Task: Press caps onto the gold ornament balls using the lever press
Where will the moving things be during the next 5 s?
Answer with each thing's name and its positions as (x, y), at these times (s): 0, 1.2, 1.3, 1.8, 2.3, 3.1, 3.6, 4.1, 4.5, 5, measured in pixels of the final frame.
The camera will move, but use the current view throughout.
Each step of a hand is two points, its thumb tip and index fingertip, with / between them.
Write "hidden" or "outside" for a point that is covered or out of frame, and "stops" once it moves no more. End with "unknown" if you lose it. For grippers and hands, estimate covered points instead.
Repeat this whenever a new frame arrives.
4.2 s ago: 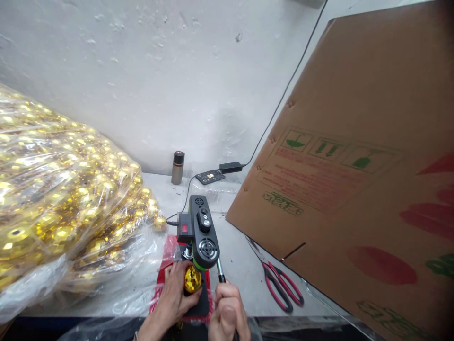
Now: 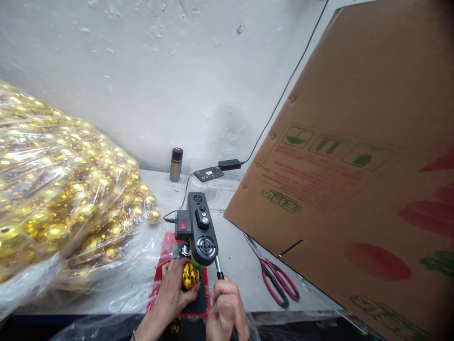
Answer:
gold faceted ornament ball: (189, 277) (191, 274) (191, 274) (190, 303) hidden hidden hidden hidden hidden hidden
gold faceted ornament ball: hidden hidden hidden hidden hidden hidden (181, 267) (191, 275) stops
metal press lever with black grip: (221, 280) (218, 280) (218, 280) (227, 273) (224, 273) (226, 273) (227, 271) (227, 273) (225, 276) (223, 280)
left hand: (188, 282)/(189, 267) (190, 282)/(188, 266) (190, 282)/(188, 266) (183, 308)/(180, 276) (116, 238)/(123, 223) unknown
right hand: (223, 297)/(207, 311) (219, 305)/(202, 314) (219, 307)/(201, 315) (234, 275)/(215, 294) (226, 280)/(213, 299) (229, 276)/(215, 299) (230, 272)/(218, 300) (229, 280)/(215, 308) unknown

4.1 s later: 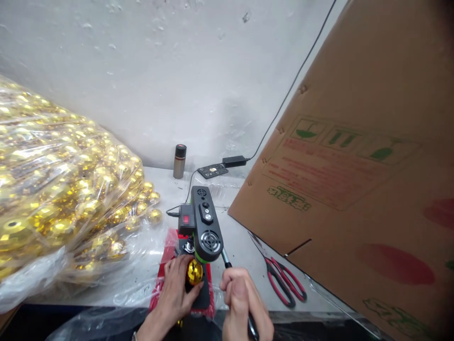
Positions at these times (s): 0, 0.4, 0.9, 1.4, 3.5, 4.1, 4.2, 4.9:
gold faceted ornament ball: (155, 216) (155, 216) (155, 216) (155, 216) (156, 241) (163, 281) (159, 286) (180, 267)
left hand: (194, 279)/(191, 259) (195, 281)/(192, 263) (197, 283)/(192, 265) (196, 283)/(193, 262) (162, 242)/(158, 233) (167, 282)/(167, 265) (163, 288)/(163, 269) (181, 266)/(177, 254)

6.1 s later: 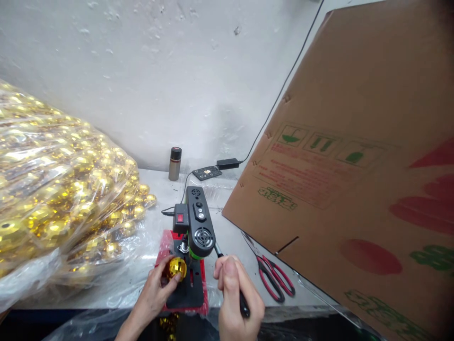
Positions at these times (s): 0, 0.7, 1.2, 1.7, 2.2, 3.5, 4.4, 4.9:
gold faceted ornament ball: (177, 269) (183, 267) (188, 271) (188, 272) (188, 274) (190, 271) (187, 274) hidden
metal press lever with black grip: (223, 260) (223, 263) (223, 265) (218, 272) (218, 274) (218, 273) (222, 263) (222, 264)
left hand: (175, 272)/(174, 258) (182, 273)/(181, 254) (187, 278)/(188, 260) (188, 281)/(188, 263) (187, 282)/(188, 262) (188, 281)/(189, 261) (186, 289)/(186, 265) unknown
right hand: (228, 261)/(214, 288) (227, 265)/(213, 291) (228, 268)/(213, 293) (222, 282)/(206, 307) (221, 286)/(205, 310) (221, 292)/(205, 305) (221, 270)/(208, 283) unknown

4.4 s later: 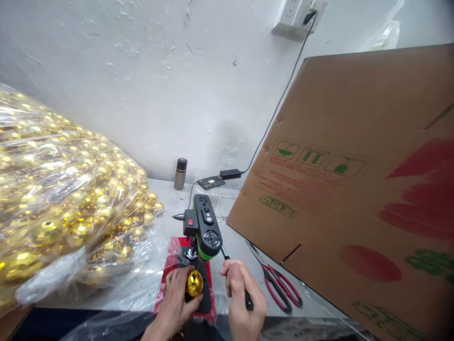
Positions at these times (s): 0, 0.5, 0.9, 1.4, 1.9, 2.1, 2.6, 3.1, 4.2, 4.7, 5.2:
gold faceted ornament ball: hidden hidden (150, 242) (174, 279) (188, 275) (192, 276) (195, 280) stops
metal press lever with black grip: (230, 264) (230, 265) (230, 266) (230, 267) (230, 264) (231, 264) (229, 269) (226, 277) (225, 276) (225, 276) (227, 273)

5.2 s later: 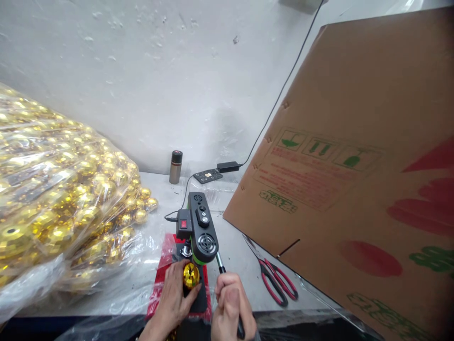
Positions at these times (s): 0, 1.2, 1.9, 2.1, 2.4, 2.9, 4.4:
right hand: (228, 286)/(213, 308) (225, 297)/(207, 306) (231, 282)/(215, 302) (228, 287)/(213, 308) (226, 296)/(209, 310) (224, 297)/(207, 308) (223, 295)/(208, 309)

